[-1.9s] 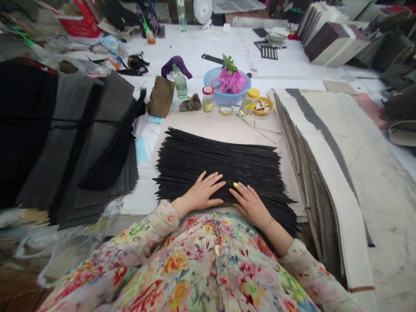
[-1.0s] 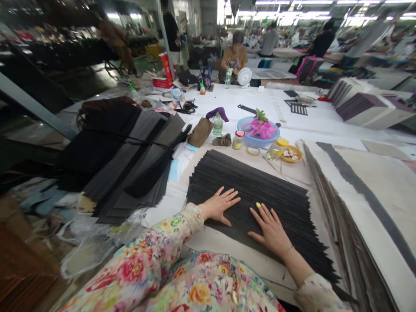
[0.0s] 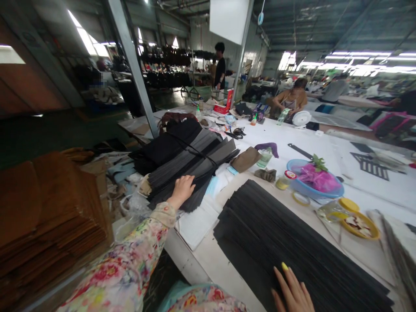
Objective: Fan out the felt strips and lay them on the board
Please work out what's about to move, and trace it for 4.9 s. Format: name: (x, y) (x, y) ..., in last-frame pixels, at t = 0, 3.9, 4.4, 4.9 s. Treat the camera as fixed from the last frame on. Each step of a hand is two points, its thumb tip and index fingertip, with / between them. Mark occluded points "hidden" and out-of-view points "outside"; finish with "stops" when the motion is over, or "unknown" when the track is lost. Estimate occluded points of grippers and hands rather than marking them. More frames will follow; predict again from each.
bunch of grey felt strips: hidden (195, 180) (174, 204) (198, 228)
left hand: (194, 185)/(195, 177) (185, 189)/(185, 185) (164, 208)/(163, 206) unknown

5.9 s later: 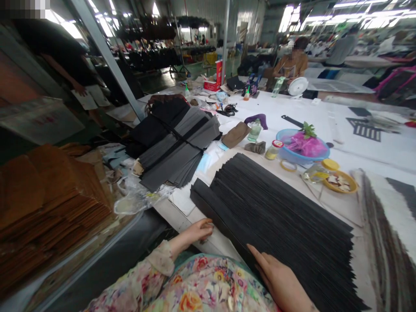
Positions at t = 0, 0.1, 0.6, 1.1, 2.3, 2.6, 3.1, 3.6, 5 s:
clear plastic bag: (133, 195) (133, 195) (133, 195) (133, 195) (129, 183) (127, 184) (127, 188) (124, 179) (127, 181)
left hand: (213, 230)/(212, 223) (210, 222)/(209, 214) (196, 197)/(198, 181) (191, 206)/(195, 192) (156, 178)/(156, 179) (155, 182)/(153, 181) (163, 186)/(161, 188) (156, 173)/(158, 174) (179, 188)/(182, 187)
right hand: (262, 265)/(248, 246) (262, 258)/(251, 238) (260, 259)/(255, 240) unknown

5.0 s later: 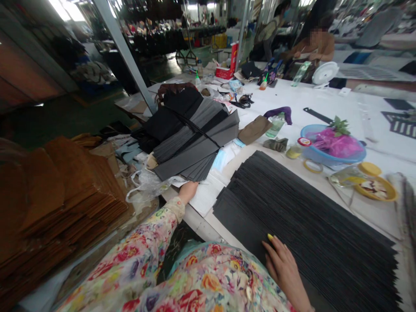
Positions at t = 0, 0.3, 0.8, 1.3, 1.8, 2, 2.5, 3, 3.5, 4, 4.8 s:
white paper notepad: (207, 194) (207, 194) (204, 196) (206, 194) (205, 196) (205, 197) (205, 197) (205, 198) (206, 195) (218, 178) (290, 227)
left hand: (196, 187)/(198, 185) (194, 186)/(197, 182) (197, 186)/(194, 186) (195, 185)/(193, 187) (195, 193)/(195, 191) (193, 195)/(193, 192) unknown
right hand: (268, 258)/(264, 244) (268, 257)/(264, 244) (268, 256)/(264, 243) (270, 256)/(264, 243) (270, 256)/(264, 244) (270, 256)/(264, 244) (271, 257)/(264, 244) (272, 256)/(264, 243) (273, 256)/(263, 242) (277, 258)/(263, 242) (352, 241)/(339, 225)

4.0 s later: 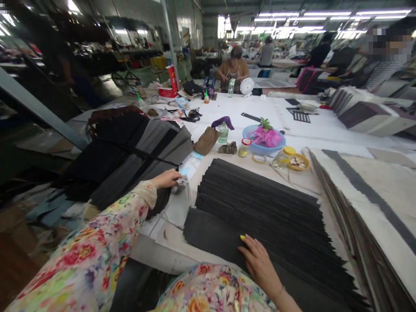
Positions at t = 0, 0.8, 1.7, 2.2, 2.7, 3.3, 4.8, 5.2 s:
white paper notepad: (179, 204) (245, 228) (241, 231) (261, 239) (252, 221) (254, 221) (251, 220) (251, 219)
pen: hidden hidden hidden hidden hidden (278, 213) (266, 210) (267, 209)
left hand: (179, 182)/(179, 182) (243, 193)/(241, 189) (244, 211)/(247, 200) (256, 209)/(252, 211) (241, 202)/(241, 208) (253, 218)/(251, 211) (247, 221)/(248, 209) (247, 221)/(247, 209)
right hand: (253, 259)/(238, 249) (290, 218)/(281, 206) (257, 222)/(259, 225) (274, 237)/(269, 220) (263, 218)/(267, 209) (260, 215)/(256, 214) (256, 205)/(252, 206) (256, 205)/(253, 206)

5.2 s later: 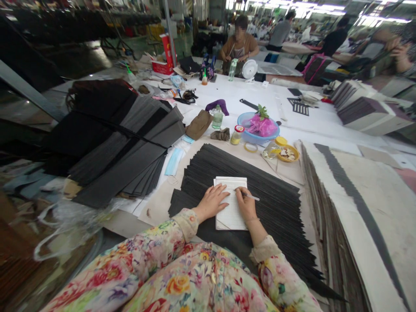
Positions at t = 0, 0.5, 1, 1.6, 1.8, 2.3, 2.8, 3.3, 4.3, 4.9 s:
pen: (248, 195) (247, 196) (247, 195) (248, 196) (248, 196) (250, 195) (249, 195) (249, 195) (253, 198) (244, 208)
left hand: (227, 205)/(229, 194) (227, 204)/(229, 194) (227, 205)/(229, 194) (227, 205)/(229, 195) (227, 205)/(229, 195) (227, 205)/(229, 195) (227, 205)/(229, 195) (227, 205)/(229, 195) (226, 204)/(229, 194) (222, 180)/(220, 179)
right hand: (238, 191)/(235, 192) (238, 191)/(236, 191) (239, 191)/(236, 191) (239, 191)/(237, 191) (239, 191)/(237, 192) (240, 191)/(238, 192) (239, 191)/(237, 192) (239, 191)/(237, 191) (244, 191)/(241, 187) (239, 200)/(237, 193)

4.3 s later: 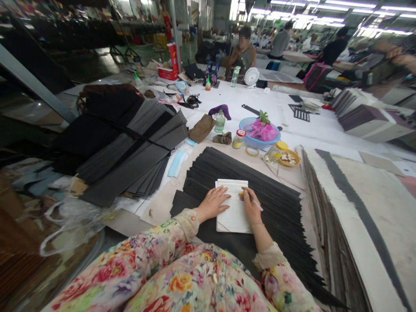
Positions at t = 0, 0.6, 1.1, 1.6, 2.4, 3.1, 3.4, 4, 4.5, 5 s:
white paper notepad: (233, 207) (231, 208) (223, 200) (231, 209) (233, 211) (168, 160) (174, 163) (169, 167) stops
pen: (254, 200) (244, 210) (251, 207) (256, 204) (247, 206) (249, 206) (249, 206) (187, 205) (121, 224) (129, 218)
left hand: (227, 206)/(230, 196) (224, 182)/(221, 181) (218, 201)/(220, 196) (229, 204)/(229, 201) (231, 207)/(233, 199) (169, 156)/(171, 151) (176, 160)/(177, 154) (185, 210)/(191, 208) (125, 232)/(129, 221) (129, 219)/(125, 212)
right hand: (245, 193)/(242, 189) (239, 201)/(238, 195) (244, 200)/(245, 192) (247, 197)/(249, 189) (244, 199)/(249, 190) (246, 198)/(252, 191) (246, 198)/(251, 190) (196, 214)/(193, 198) (197, 215)/(196, 199) (200, 216)/(200, 199)

